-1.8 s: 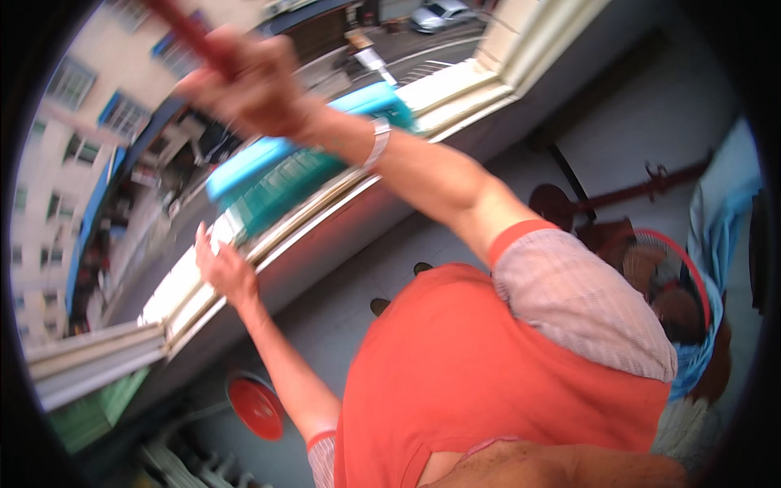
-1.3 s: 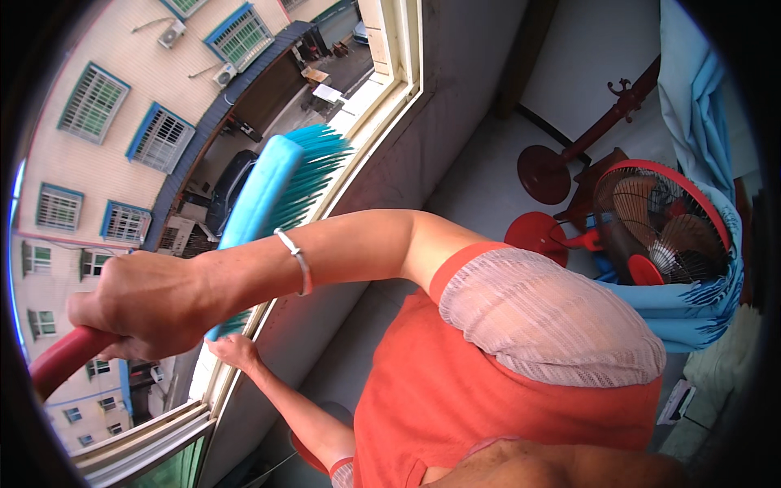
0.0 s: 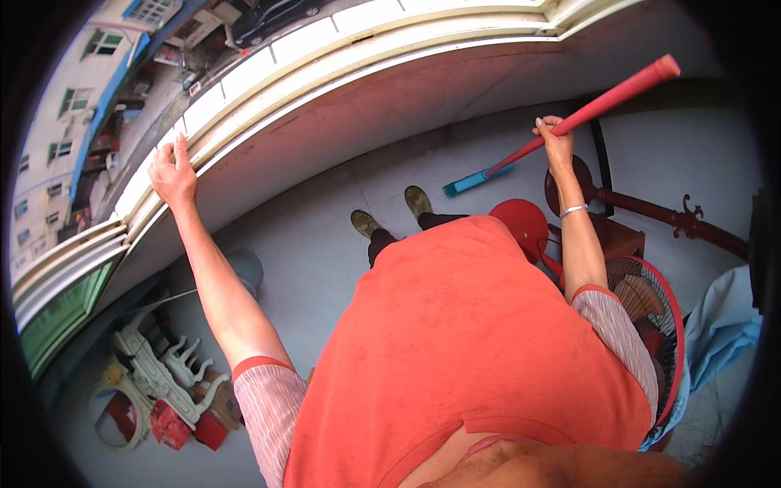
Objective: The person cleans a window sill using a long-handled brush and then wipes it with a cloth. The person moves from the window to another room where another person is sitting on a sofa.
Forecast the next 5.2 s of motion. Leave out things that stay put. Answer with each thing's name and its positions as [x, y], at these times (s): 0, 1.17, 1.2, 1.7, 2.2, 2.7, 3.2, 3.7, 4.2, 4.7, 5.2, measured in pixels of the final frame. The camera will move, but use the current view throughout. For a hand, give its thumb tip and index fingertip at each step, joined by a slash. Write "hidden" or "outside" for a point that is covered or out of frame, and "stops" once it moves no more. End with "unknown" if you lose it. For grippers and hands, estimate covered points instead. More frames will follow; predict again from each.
broom with red handle and blue head: [537, 143] [521, 125] stops
white towel with orange spots: hidden [149, 380] [149, 380] [149, 380] [149, 380] [149, 380] [149, 380] [144, 385] [174, 387] [240, 425] [224, 356]
left hand: [181, 136]/[178, 146] [321, 253]/[309, 252] [326, 268]/[320, 270] [306, 326]/[313, 325] [250, 321]/[256, 319] [225, 355]/[232, 357] [167, 376]/[169, 383] [155, 390]/[155, 387] [188, 400]/[189, 396] [227, 404]/[242, 390] [210, 315]/[210, 299]
right hand: [535, 119]/[542, 116] [390, 166]/[386, 158] [388, 166]/[385, 159] [282, 211]/[281, 206] [232, 229]/[233, 226] [238, 229]/[238, 222] [270, 291]/[275, 285] [256, 315]/[261, 311] [174, 373]/[177, 363] [230, 424]/[222, 411] [219, 378]/[211, 360]

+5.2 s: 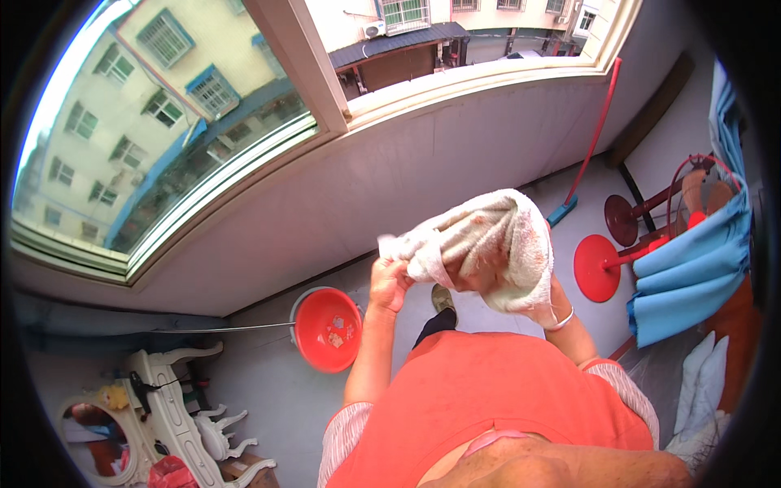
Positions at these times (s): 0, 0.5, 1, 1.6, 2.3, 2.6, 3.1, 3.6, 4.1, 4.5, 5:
white towel with orange spots: [482, 248] [364, 118] [378, 139] [508, 91] [492, 93] [522, 86] [561, 76] [582, 58] [577, 67] stops
left hand: [407, 260]/[411, 240] [344, 179]/[341, 171] [410, 286]/[410, 282] [430, 258]/[432, 256] [400, 284]/[402, 280] [435, 171]/[432, 162] [538, 93]/[530, 78] [561, 101]/[554, 76] [570, 99]/[563, 75] [576, 101]/[569, 74] [575, 93]/[566, 73]
right hand: [519, 222]/[498, 213] [394, 103]/[383, 91] [399, 136]/[387, 114] [502, 86]/[481, 80] [501, 96]/[494, 74] [495, 91]/[492, 83] [566, 76]/[569, 64] [602, 54]/[599, 47] [594, 83]/[595, 79] [593, 88]/[594, 89] [590, 87]/[592, 89]

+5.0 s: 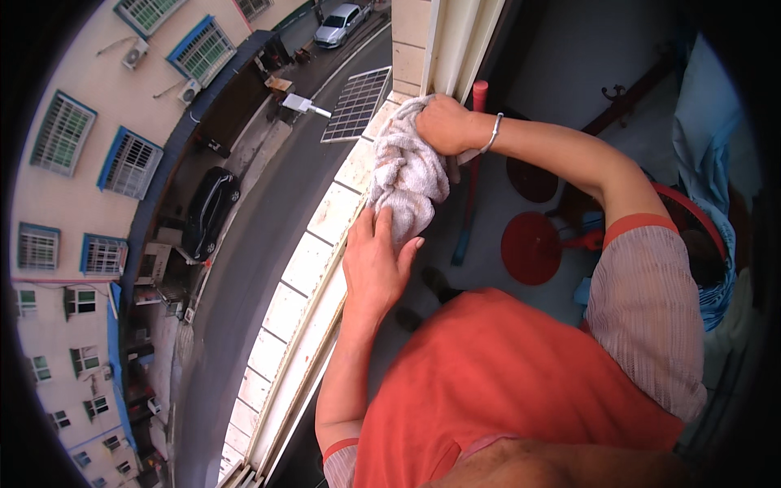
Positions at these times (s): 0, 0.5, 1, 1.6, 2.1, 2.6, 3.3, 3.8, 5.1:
white towel with orange spots: [409, 168] [396, 185] [330, 178] [264, 191] [359, 267] [370, 253] [254, 233] [372, 237] [402, 234]
left hand: [417, 240]/[385, 201] [407, 213]/[391, 184] [323, 202]/[303, 175] [195, 287]/[190, 272] [306, 325]/[294, 298] [380, 289]/[355, 266] [173, 315]/[169, 295] [348, 341]/[325, 315] [348, 325]/[340, 328]
right hand: [433, 137]/[438, 134] [407, 167]/[395, 153] [331, 146]/[308, 145] [312, 71]/[309, 70] [391, 140]/[383, 128] [387, 216]/[375, 195] [231, 151]/[242, 152] [413, 132]/[403, 107] [446, 118]/[452, 112]

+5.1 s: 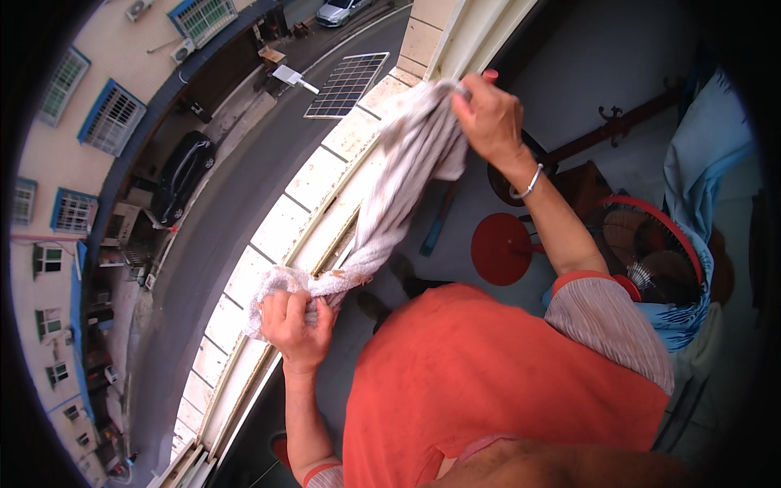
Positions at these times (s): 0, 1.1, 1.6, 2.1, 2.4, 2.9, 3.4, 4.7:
white towel with orange spots: [388, 207] [387, 214] [348, 237] [319, 317] [320, 319] [301, 297] [202, 327] [291, 329]
left hand: [317, 298]/[308, 300] [322, 293]/[313, 291] [322, 291]/[312, 293] [264, 379]/[252, 381] [292, 374]/[262, 374] [329, 324]/[303, 311] [143, 286]/[116, 265] [276, 384]/[265, 372]
right hand: [450, 101]/[458, 96] [451, 143]/[436, 123] [402, 203]/[384, 185] [419, 170]/[400, 159] [413, 188]/[390, 175] [340, 310]/[321, 293] [147, 244]/[136, 251] [362, 277]/[328, 275]

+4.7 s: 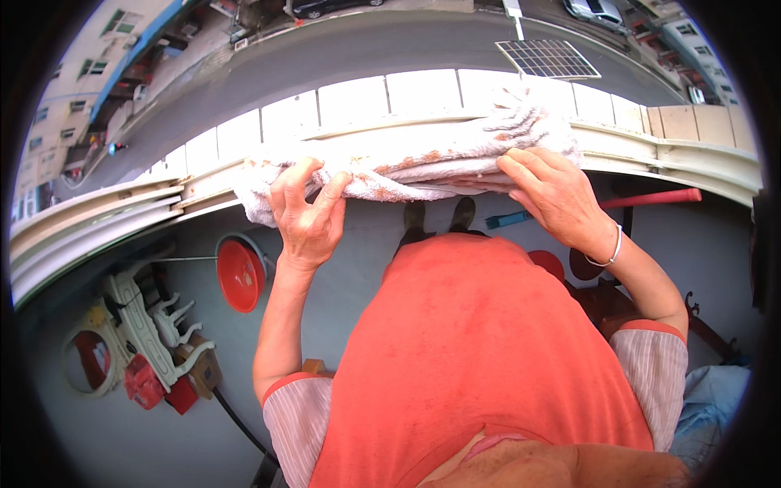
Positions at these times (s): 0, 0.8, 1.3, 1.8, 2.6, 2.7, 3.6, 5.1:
white towel with orange spots: [421, 165] [473, 156] [511, 138] [423, 189] [337, 175] [337, 174] [406, 154] [385, 124]
left hand: [335, 195]/[345, 175] [369, 210]/[324, 207] [473, 195]/[447, 170] [302, 229]/[292, 224] [195, 228]/[190, 235] [195, 234]/[190, 241] [374, 195]/[335, 180] [192, 144]/[191, 114]
right hand: [520, 194]/[507, 163] [514, 201]/[500, 155] [513, 197]/[502, 156] [512, 192]/[499, 153] [511, 187]/[497, 151] [510, 187]/[496, 152] [489, 197]/[477, 156] [569, 45]/[545, 30]

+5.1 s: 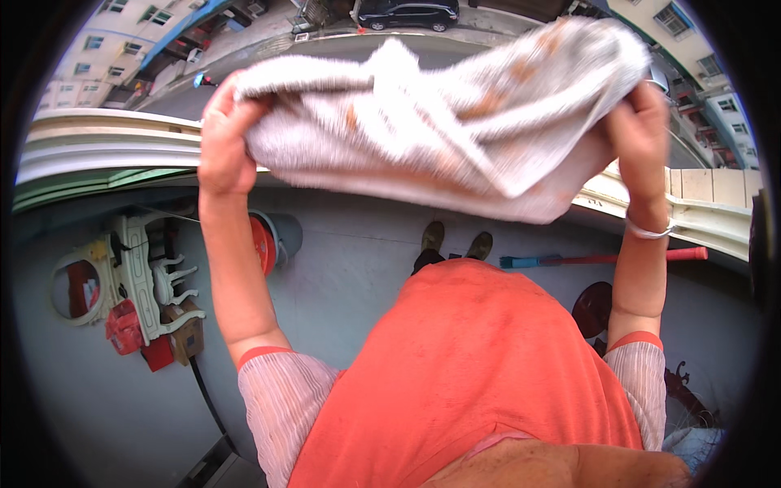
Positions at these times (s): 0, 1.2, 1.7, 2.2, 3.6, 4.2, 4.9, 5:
white towel with orange spots: [439, 122] [364, 138] [287, 78] [340, 113] [493, 159] [494, 150] [586, 189] [521, 168]
left hand: [262, 95]/[268, 69] [318, 171]/[318, 145] [219, 81]/[222, 80] [248, 157]/[235, 146] [383, 124]/[379, 119] [384, 123]/[378, 119] [388, 133]/[386, 123] [386, 121]/[379, 107]
right hand: [603, 89]/[586, 73] [362, 193]/[342, 157] [335, 62]/[326, 44] [272, 161]/[238, 150] [519, 168]/[526, 128] [511, 160]/[521, 119] [601, 196]/[627, 182] [531, 190]/[554, 160]

